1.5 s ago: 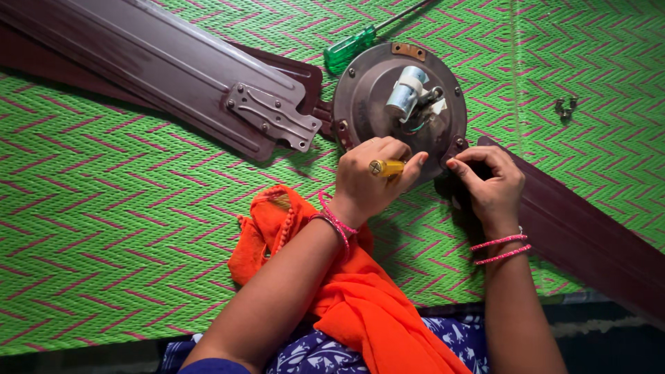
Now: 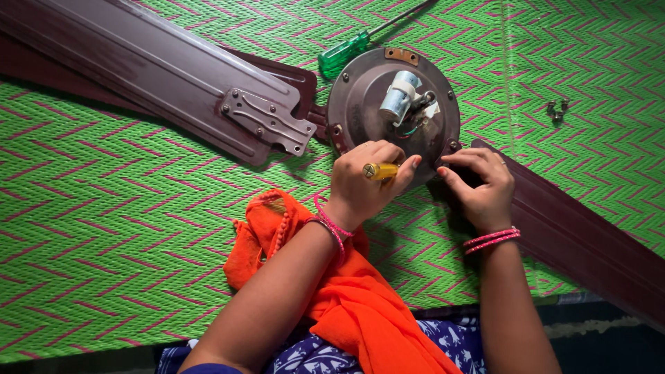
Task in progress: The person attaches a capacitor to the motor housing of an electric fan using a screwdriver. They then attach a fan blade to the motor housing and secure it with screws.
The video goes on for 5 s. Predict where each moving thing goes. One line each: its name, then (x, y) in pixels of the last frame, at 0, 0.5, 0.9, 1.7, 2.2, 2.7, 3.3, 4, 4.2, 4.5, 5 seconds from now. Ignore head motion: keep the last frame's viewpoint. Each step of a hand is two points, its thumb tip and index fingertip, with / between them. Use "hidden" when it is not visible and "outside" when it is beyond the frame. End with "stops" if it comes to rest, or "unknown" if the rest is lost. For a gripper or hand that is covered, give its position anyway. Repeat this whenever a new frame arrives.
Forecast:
yellow-handled screwdriver: (381, 171) (383, 172) (383, 172) (379, 173) (373, 176) (372, 175) (369, 181) (431, 151) (440, 153) (445, 149) (455, 147)
left hand: (418, 160)/(398, 164) (419, 160)/(399, 164) (419, 160)/(399, 163) (417, 160)/(398, 164) (408, 163)/(390, 166) (404, 162)/(386, 167) (411, 167)/(398, 169) (442, 169)/(432, 159) (447, 172)/(432, 162) (446, 169)/(435, 160) (451, 164)/(438, 156)
right hand: (441, 169)/(449, 159) (436, 170)/(453, 166) (438, 166)/(453, 163) (446, 167)/(449, 156) (450, 181)/(440, 162) (429, 177)/(439, 169) (431, 175)/(437, 163) (432, 178)/(439, 169) (430, 176)/(438, 166) (431, 177)/(439, 167) (471, 164)/(477, 142)

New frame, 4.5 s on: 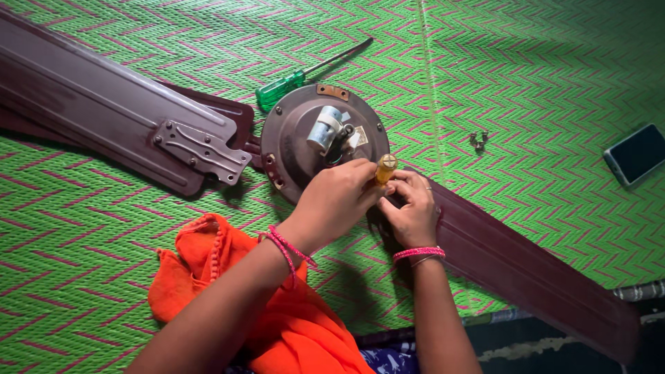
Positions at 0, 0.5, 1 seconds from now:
right hand: (380, 197)/(386, 187) (410, 184)/(415, 163) (411, 166)/(407, 144)

